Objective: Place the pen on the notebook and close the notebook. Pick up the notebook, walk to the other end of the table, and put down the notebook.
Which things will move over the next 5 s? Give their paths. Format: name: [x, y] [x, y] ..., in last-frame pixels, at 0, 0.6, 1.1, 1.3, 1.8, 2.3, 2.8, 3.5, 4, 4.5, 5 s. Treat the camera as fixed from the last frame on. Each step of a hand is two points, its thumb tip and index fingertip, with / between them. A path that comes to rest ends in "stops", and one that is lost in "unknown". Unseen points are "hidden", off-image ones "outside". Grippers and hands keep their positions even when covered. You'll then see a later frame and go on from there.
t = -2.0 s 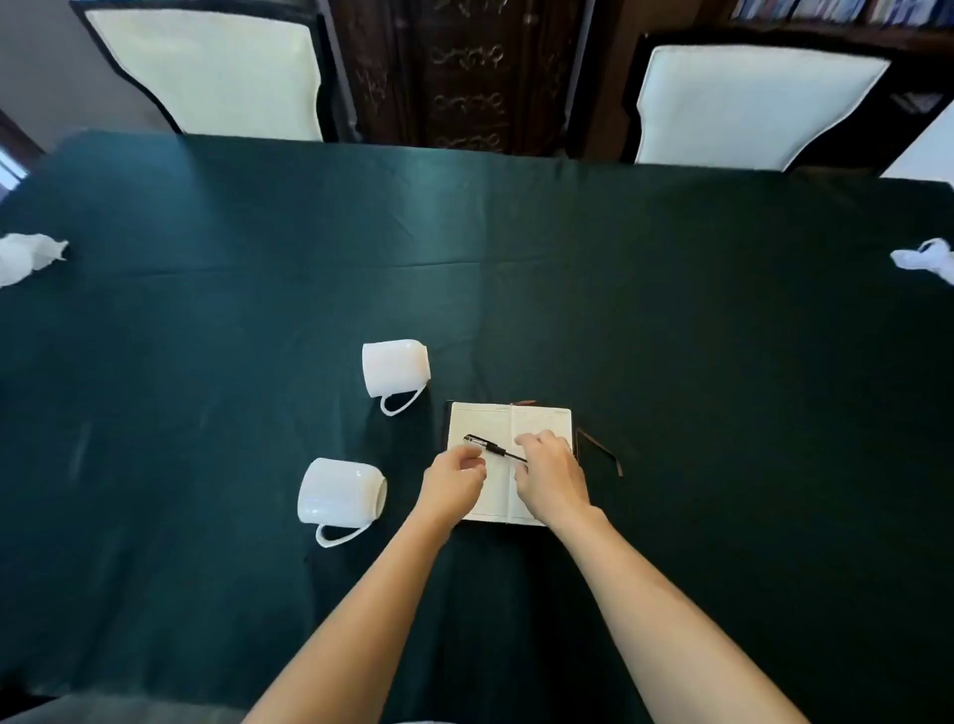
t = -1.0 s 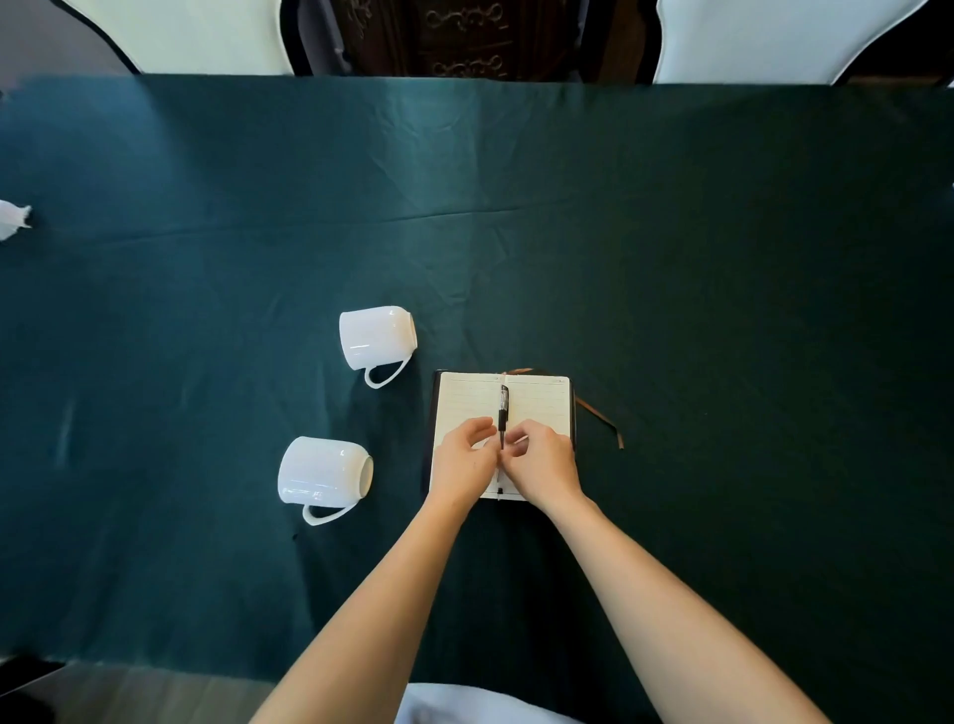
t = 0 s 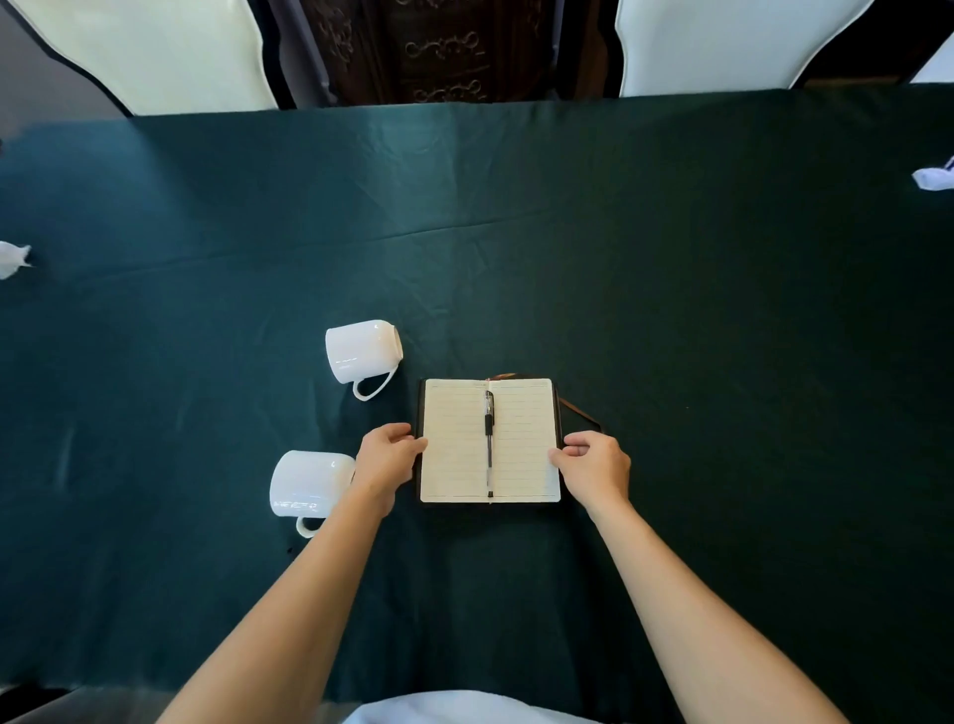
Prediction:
brown leather notebook: [489, 440] [522, 433] [527, 435] [515, 435] [427, 469] [240, 712] outside hidden hidden hidden hidden
left hand: [423, 441]/[407, 426] [533, 427]/[510, 419] [523, 464]/[521, 440] [498, 452]/[494, 429] [371, 351]/[401, 340] [112, 621]/[171, 686] outside unknown
right hand: [555, 451]/[565, 440] [556, 440]/[559, 440] [541, 436]/[545, 439] [526, 436]/[536, 431] [448, 496]/[450, 468] outside unknown

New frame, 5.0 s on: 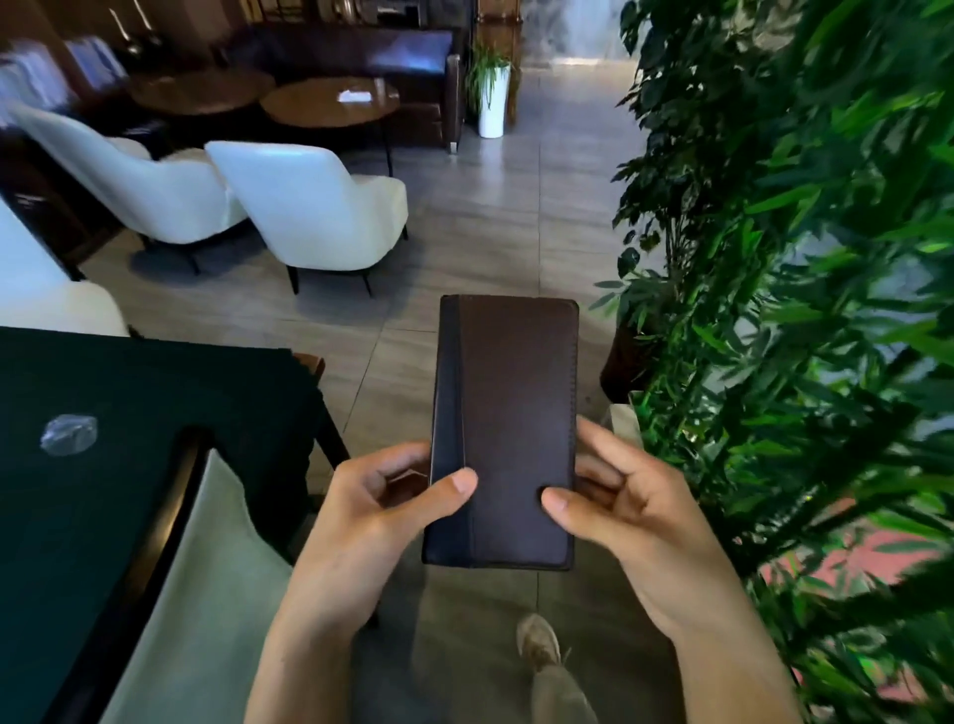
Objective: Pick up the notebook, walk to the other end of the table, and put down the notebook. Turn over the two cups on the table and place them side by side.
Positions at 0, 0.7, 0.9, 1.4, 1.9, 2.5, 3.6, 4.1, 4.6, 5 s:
brown leather notebook: [504, 431] [493, 226] [430, 217] [236, 203] [203, 323] [223, 360] [215, 352] [197, 349] hidden hidden
left hand: [467, 477]/[477, 459] [472, 265]/[467, 289] [417, 247]/[417, 276] [244, 235]/[247, 239] [232, 352]/[200, 364] [250, 382]/[221, 401] [240, 381]/[220, 394] outside outside unknown
right hand: [537, 503]/[544, 416] [534, 254]/[507, 233] [466, 233]/[448, 230] [283, 232]/[269, 216] [245, 335]/[241, 325] [264, 373]/[256, 372] [265, 375]/[247, 369] [37, 474]/[10, 435] outside outside

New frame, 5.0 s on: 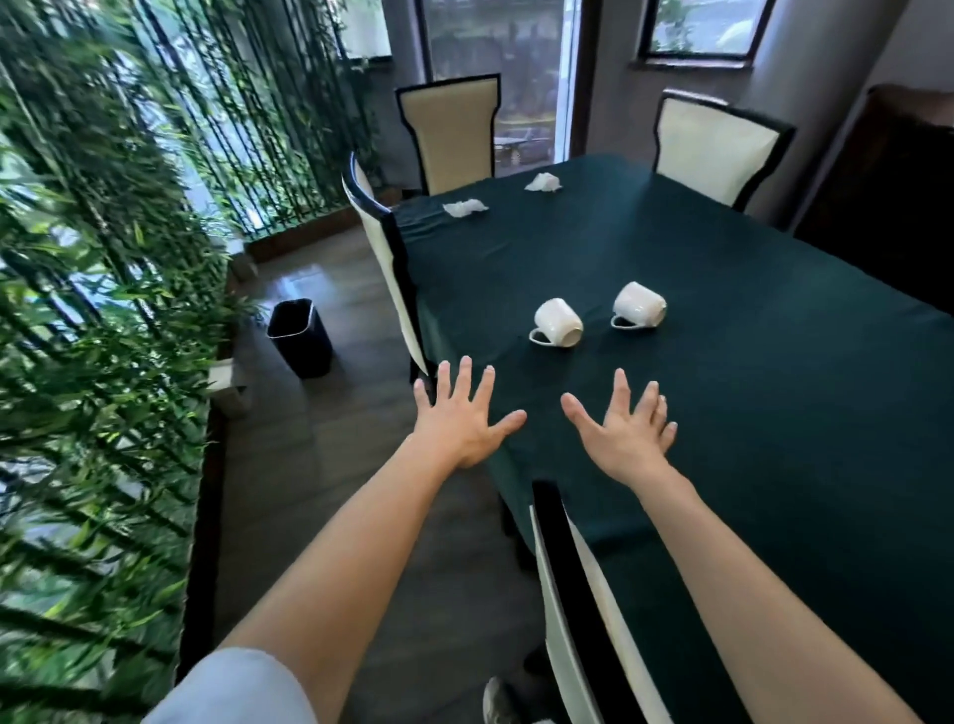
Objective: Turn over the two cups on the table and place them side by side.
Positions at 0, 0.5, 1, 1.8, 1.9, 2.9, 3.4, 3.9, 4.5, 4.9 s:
white mug: [559, 322] [559, 322] [559, 322] [558, 313] [558, 316] [533, 302] [519, 304] stops
white mug: [639, 305] [639, 305] [639, 305] [639, 305] [639, 305] [639, 305] [639, 305] [639, 305] [635, 298] [612, 278]
left hand: [522, 410]/[485, 364] [498, 368]/[469, 337] [472, 318]/[460, 300] [518, 300]/[512, 320] [527, 298]/[526, 317] [521, 281]/[525, 305] [515, 280]/[508, 299] [596, 262]/[598, 287] [630, 264]/[631, 290] [608, 249]/[612, 270]
right hand: [566, 396]/[622, 373] [535, 358]/[583, 346] [505, 321]/[551, 302] [537, 316]/[571, 293] [539, 314]/[575, 295] [512, 301]/[547, 293] [499, 305]/[532, 299] [590, 299]/[631, 292] [610, 305]/[648, 286] [588, 283]/[635, 275]

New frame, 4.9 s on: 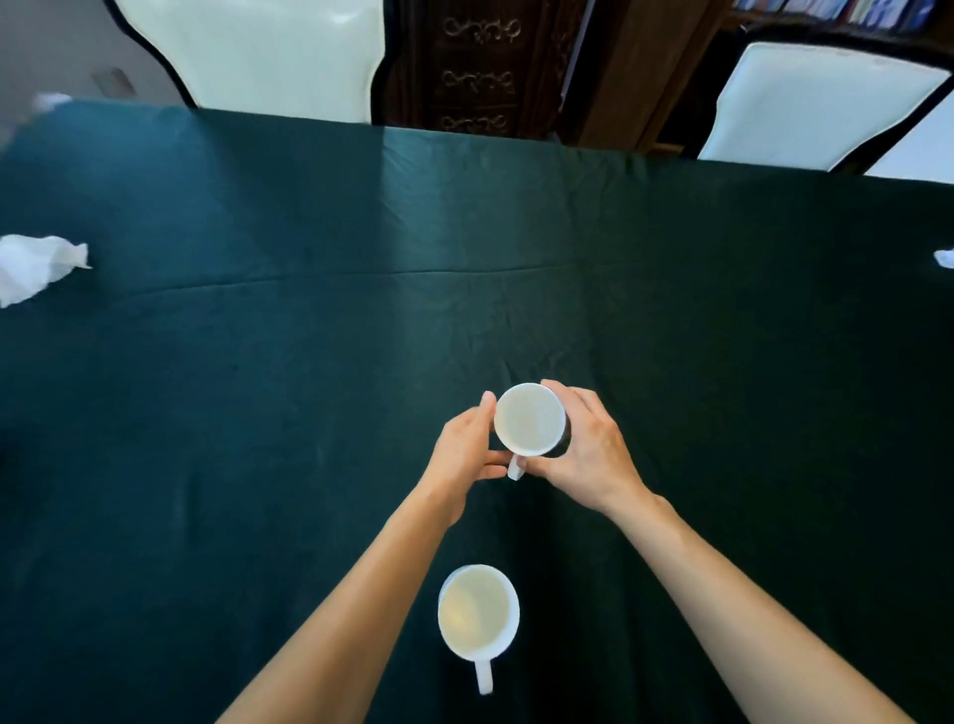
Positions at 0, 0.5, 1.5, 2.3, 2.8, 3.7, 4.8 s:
white mug: [479, 612] [479, 612] [480, 616] [478, 603] [437, 634] hidden hidden
white mug: [531, 421] [574, 536] [566, 607] [558, 595] [569, 593] hidden hidden
left hand: [489, 392]/[519, 410] [540, 543]/[568, 537] [487, 692]/[488, 695] [502, 650]/[529, 668] [457, 686]/outside unknown
right hand: [516, 464]/[544, 385] [563, 606]/[580, 490] [565, 691]/[594, 630] [561, 654]/[548, 671] [580, 643]/[565, 698] unknown

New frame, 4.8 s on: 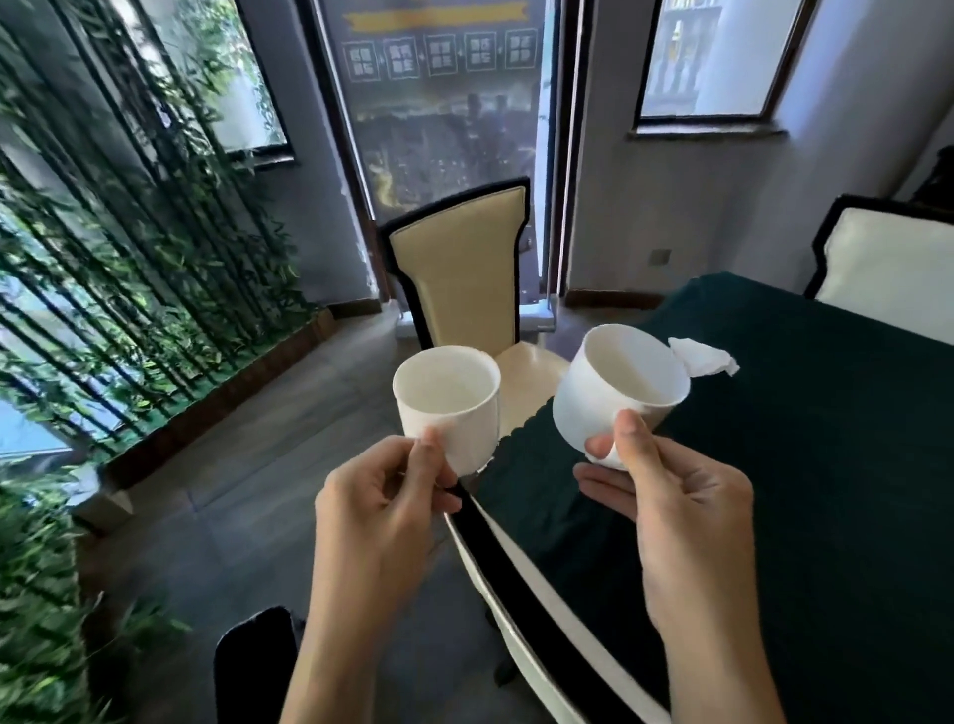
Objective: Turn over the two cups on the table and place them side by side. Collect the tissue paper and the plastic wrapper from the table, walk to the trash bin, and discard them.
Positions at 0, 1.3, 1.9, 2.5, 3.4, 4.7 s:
white mug: [449, 405] [551, 450] [545, 461] stops
white mug: [620, 391] [615, 494] [610, 507] stops
twisted white tissue: [634, 458] [634, 458] [634, 458] [627, 456] [641, 410] [672, 384]
crumpled white tissue: [704, 357] [704, 357] [704, 357] [704, 357] [696, 360] [691, 390]
left hand: [429, 429]/[451, 483] [539, 462]/[538, 479] [530, 440]/[506, 458] [612, 436]/[621, 429] [642, 405]/[646, 406] [678, 380]/[692, 376]
right hand: [624, 420]/[590, 452] [595, 496]/[577, 501] [612, 553]/[610, 540] [625, 473]/[638, 436] [688, 368]/[695, 370] [680, 369]/[691, 360]

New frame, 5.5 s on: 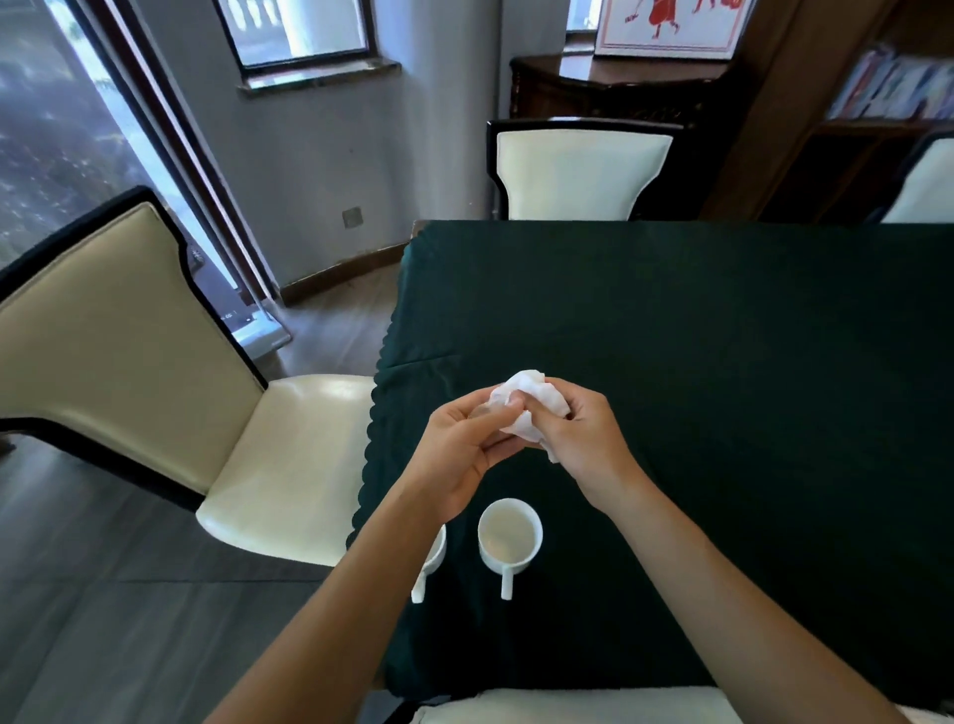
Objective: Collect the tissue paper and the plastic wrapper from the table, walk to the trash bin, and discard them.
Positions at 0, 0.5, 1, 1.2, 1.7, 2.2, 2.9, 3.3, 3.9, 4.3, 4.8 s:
twisted white tissue: [511, 413] [726, 537] outside outside hidden outside hidden hidden outside outside outside
crumpled white tissue: [531, 402] [718, 517] outside outside outside outside outside outside outside outside outside
left hand: [518, 403]/[535, 397] [727, 515]/[745, 506] outside outside outside outside unknown
right hand: [521, 393]/[509, 403] [752, 518]/[736, 504] outside outside unknown

